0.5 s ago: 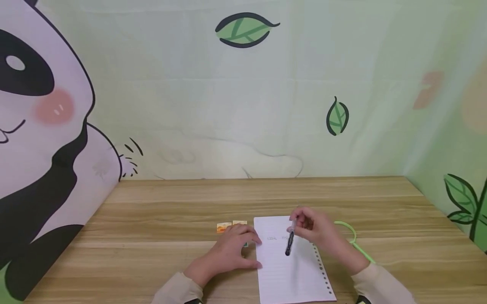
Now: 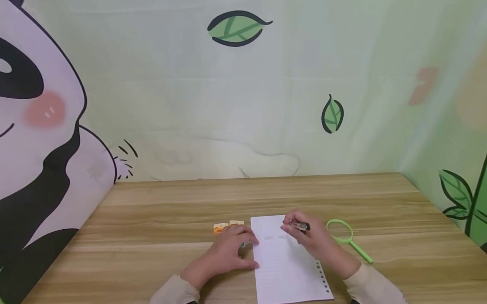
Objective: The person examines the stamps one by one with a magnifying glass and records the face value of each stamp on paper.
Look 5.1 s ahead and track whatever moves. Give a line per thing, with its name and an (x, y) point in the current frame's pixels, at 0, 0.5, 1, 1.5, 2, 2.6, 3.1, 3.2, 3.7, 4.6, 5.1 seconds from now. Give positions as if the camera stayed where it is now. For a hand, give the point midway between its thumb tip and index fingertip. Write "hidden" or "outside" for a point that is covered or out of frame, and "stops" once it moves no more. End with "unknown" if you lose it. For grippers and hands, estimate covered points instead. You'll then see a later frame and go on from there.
black and clear pen: (298, 225) (304, 219) (313, 223) (317, 227) (319, 228) stops
right hand: (278, 222) (279, 216) (283, 218) (283, 221) (284, 222) (288, 226) (289, 227) (289, 227) stops

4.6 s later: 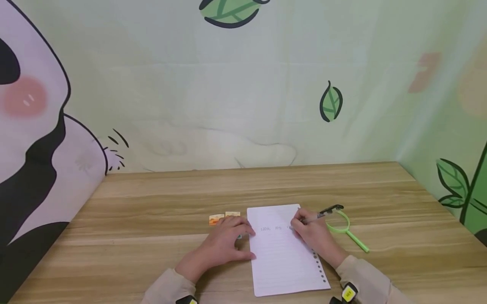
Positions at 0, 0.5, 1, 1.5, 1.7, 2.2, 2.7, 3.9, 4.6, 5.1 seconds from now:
black and clear pen: (317, 216) (318, 216) (318, 217) (319, 215) (320, 215) (320, 213) (320, 214) (323, 214) (322, 215) (327, 219)
right hand: (288, 219) (289, 217) (290, 217) (291, 215) (291, 215) (292, 216) (291, 217) (292, 211) (289, 204) (293, 202)

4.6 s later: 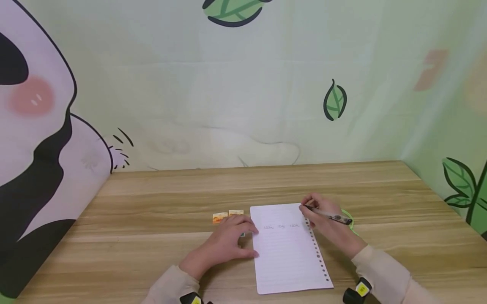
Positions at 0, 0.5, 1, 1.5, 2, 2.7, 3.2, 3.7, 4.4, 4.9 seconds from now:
black and clear pen: (326, 215) (330, 218) (314, 226) (316, 227) (323, 226) (329, 241) (332, 254) stops
left hand: (254, 237) (253, 237) (253, 237) (253, 237) (253, 237) (253, 237) (253, 237) (253, 237) (247, 228) (228, 227)
right hand: (292, 203) (296, 201) (301, 200) (308, 198) (312, 195) (310, 206) (309, 218) (308, 222) (323, 213) (338, 219)

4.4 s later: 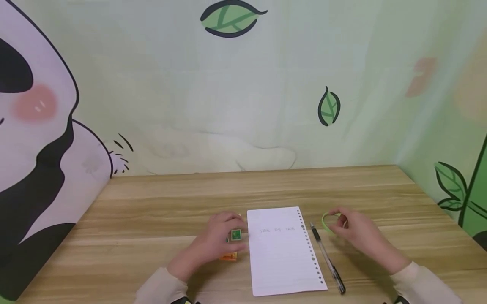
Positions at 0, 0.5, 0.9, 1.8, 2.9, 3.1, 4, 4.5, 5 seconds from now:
green magnifying glass: (333, 225) (333, 225) (345, 234) (332, 223) (258, 209) (246, 216) (226, 240) (227, 242) (237, 238)
left hand: (244, 231) (225, 229) (220, 232) stops
right hand: (318, 216) (333, 222) (336, 232) (337, 223) (273, 208) (261, 215) (242, 235) (242, 236) (248, 231)

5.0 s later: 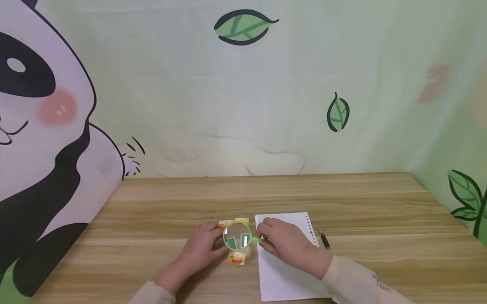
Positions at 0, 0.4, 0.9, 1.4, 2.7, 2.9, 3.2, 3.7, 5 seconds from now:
black and clear pen: (326, 244) (326, 244) (326, 244) (326, 244) (326, 244) (326, 244) (326, 244) (326, 244) (336, 255)
green magnifying glass: (250, 239) (270, 231) (304, 226) (335, 229) (349, 241) (343, 234) stops
left hand: (226, 234) (237, 233) (252, 240) (258, 243) unknown
right hand: (256, 234) (272, 226) (300, 222) (330, 228) (345, 235) (340, 231) (329, 230) (317, 234) (316, 229)

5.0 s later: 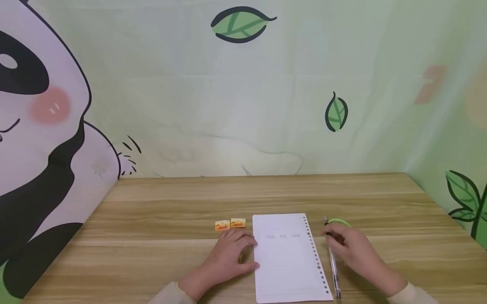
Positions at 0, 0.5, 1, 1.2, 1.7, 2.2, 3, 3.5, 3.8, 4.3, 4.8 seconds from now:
black and clear pen: (333, 258) (320, 248) (316, 247) (319, 244) (330, 225) (329, 221) (301, 232) (304, 236) stops
right hand: (314, 229) (314, 227) (312, 227) (313, 227) (310, 219) (294, 211) (269, 227) (271, 232) stops

